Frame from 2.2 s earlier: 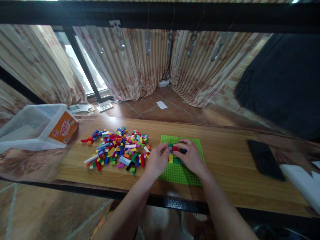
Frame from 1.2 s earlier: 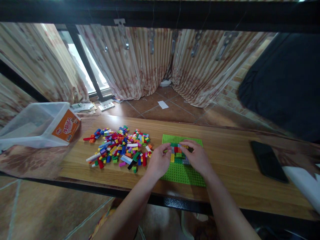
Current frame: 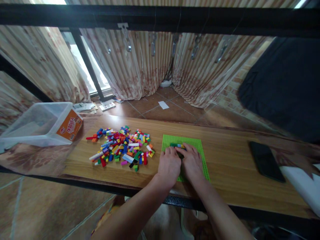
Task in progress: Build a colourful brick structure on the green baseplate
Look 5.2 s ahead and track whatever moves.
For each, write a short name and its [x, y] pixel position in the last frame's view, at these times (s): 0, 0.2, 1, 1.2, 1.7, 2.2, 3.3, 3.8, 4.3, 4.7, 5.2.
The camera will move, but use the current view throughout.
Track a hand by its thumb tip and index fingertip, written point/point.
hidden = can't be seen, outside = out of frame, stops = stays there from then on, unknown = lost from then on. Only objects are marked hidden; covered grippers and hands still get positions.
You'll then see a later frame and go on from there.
white narrow brick: [149, 148] [149, 148] [147, 147] [147, 146] [146, 145] [159, 150] [181, 157] stops
left hand: [175, 157]/[175, 152] [174, 158]/[175, 151] [144, 150]/[149, 148] [146, 150]/[150, 148] [142, 147]/[145, 148] [157, 149]/[160, 153] [175, 154]/[180, 156] [176, 155]/[178, 158] [175, 154]/[174, 147] [175, 152]/[175, 146] [179, 154]/[174, 145]
right hand: [184, 156]/[175, 150] [186, 157]/[176, 150] [150, 156]/[152, 151] [152, 154]/[151, 152] [152, 154]/[148, 151] [162, 152]/[159, 149] [185, 157]/[182, 158] [187, 155]/[184, 157] [190, 153]/[189, 155] [187, 154]/[189, 155] [185, 155]/[189, 155]

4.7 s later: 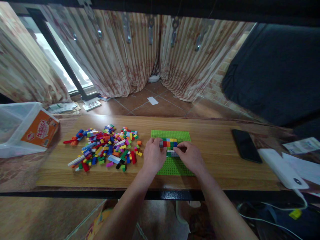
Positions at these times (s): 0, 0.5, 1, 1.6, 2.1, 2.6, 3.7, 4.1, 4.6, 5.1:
small yellow brick: [139, 153] [139, 153] [139, 153] [139, 153] [139, 153] [139, 154] [178, 145] [174, 148] stops
left hand: [163, 147]/[162, 141] [167, 148]/[162, 140] [167, 149]/[161, 140] [144, 132]/[144, 129] [119, 127]/[120, 124] [124, 129]/[125, 126] [160, 144]/[163, 144] [161, 145]/[164, 146] stops
right hand: [175, 148]/[176, 149] [173, 149]/[177, 149] [173, 149]/[176, 149] [182, 139]/[180, 145] [148, 160]/[146, 162] [139, 157]/[139, 158] [181, 143]/[178, 143] [176, 147]/[173, 149] [174, 148]/[172, 149] [173, 149]/[172, 149]

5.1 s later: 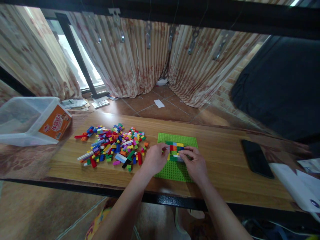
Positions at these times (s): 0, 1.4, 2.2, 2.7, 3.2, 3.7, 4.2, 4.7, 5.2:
left hand: [168, 150]/[171, 149] [172, 157]/[176, 152] [173, 161]/[178, 156] [174, 163]/[178, 157] [145, 143]/[149, 138] [148, 144]/[150, 146] [147, 147]/[150, 149] [132, 139]/[139, 135] [131, 137]/[137, 135]
right hand: [180, 153]/[178, 154] [183, 152]/[182, 153] [182, 152]/[181, 153] [182, 153]/[181, 153] [173, 148]/[172, 149] [183, 143]/[182, 144] [171, 151]/[168, 152] [157, 157]/[153, 159] [150, 155]/[146, 152]

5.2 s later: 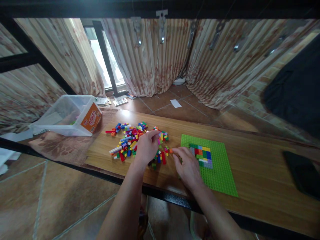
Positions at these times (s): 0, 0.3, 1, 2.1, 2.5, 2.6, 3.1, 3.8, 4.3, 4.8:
black brick: [151, 162] [151, 162] [151, 162] [151, 162] [151, 162] [151, 162] [150, 163] [194, 147] [205, 152] [196, 152]
left hand: [156, 136]/[162, 133] [156, 136]/[161, 134] [159, 135]/[163, 134] [155, 132]/[158, 131] [147, 129]/[149, 127] [146, 130]/[149, 127] [144, 129]/[147, 127] [158, 134]/[161, 132] [187, 152]/[193, 154] [191, 156]/[196, 157]
right hand: [175, 155]/[170, 152] [171, 151]/[166, 145] [168, 147]/[165, 147] [170, 161]/[168, 160] [161, 161]/[157, 157] [157, 162]/[152, 158] [148, 166]/[151, 163] [194, 147]/[191, 144] [206, 153]/[201, 150] [199, 155]/[195, 152]

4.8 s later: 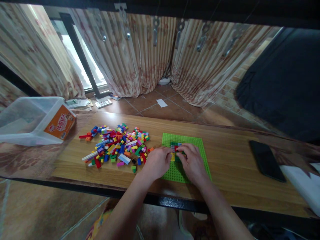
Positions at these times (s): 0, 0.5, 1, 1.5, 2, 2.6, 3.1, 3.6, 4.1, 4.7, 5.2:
small black brick: [134, 160] [134, 160] [134, 160] [134, 160] [134, 160] [134, 160] hidden hidden hidden [180, 141] [183, 148]
left hand: [170, 155]/[176, 156] [170, 155]/[175, 155] [170, 155]/[175, 156] [171, 160]/[176, 158] [172, 162]/[176, 158] [172, 162]/[175, 158] [136, 135]/[141, 131] [128, 133]/[132, 129] [129, 132]/[132, 129] [153, 140]/[156, 138] [172, 153]/[176, 150]
right hand: [178, 153]/[175, 151] [176, 153]/[174, 151] [185, 148]/[182, 146] [178, 149]/[180, 147] [179, 150]/[180, 146] [179, 149]/[181, 146] [144, 164]/[142, 165] [133, 162]/[133, 164] [134, 161]/[134, 162] [180, 142]/[180, 140] [184, 147]/[182, 145]

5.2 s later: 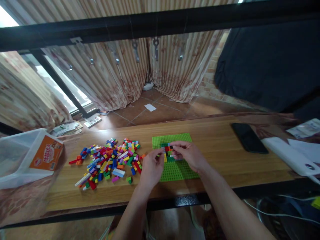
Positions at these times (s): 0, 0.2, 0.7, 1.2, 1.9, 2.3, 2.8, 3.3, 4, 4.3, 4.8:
small black brick: [171, 147] [168, 149] [165, 151] [167, 153] [167, 154] [168, 156] [168, 157] [169, 158] [169, 160] [169, 160] hidden
small green brick: [130, 179] [130, 179] [130, 179] [130, 179] [130, 179] [130, 179] [130, 179] [130, 179] [134, 167] [136, 162] [140, 152]
left hand: [163, 155]/[166, 151] [164, 154]/[167, 149] [165, 154]/[170, 153] [159, 155]/[163, 155] [160, 156]/[164, 155] [161, 157]/[167, 155] [164, 162]/[169, 159] [165, 166]/[168, 160] [134, 159]/[137, 156] [129, 163]/[134, 158] [141, 152]/[140, 146]
right hand: [171, 147]/[170, 145] [169, 150]/[168, 148] [167, 152]/[164, 152] [170, 153]/[167, 153] [170, 155]/[168, 154] [173, 153]/[170, 151] [172, 153]/[170, 152] [172, 154]/[171, 151] [171, 151]/[171, 150] [171, 150]/[170, 151] [160, 151]/[160, 149]

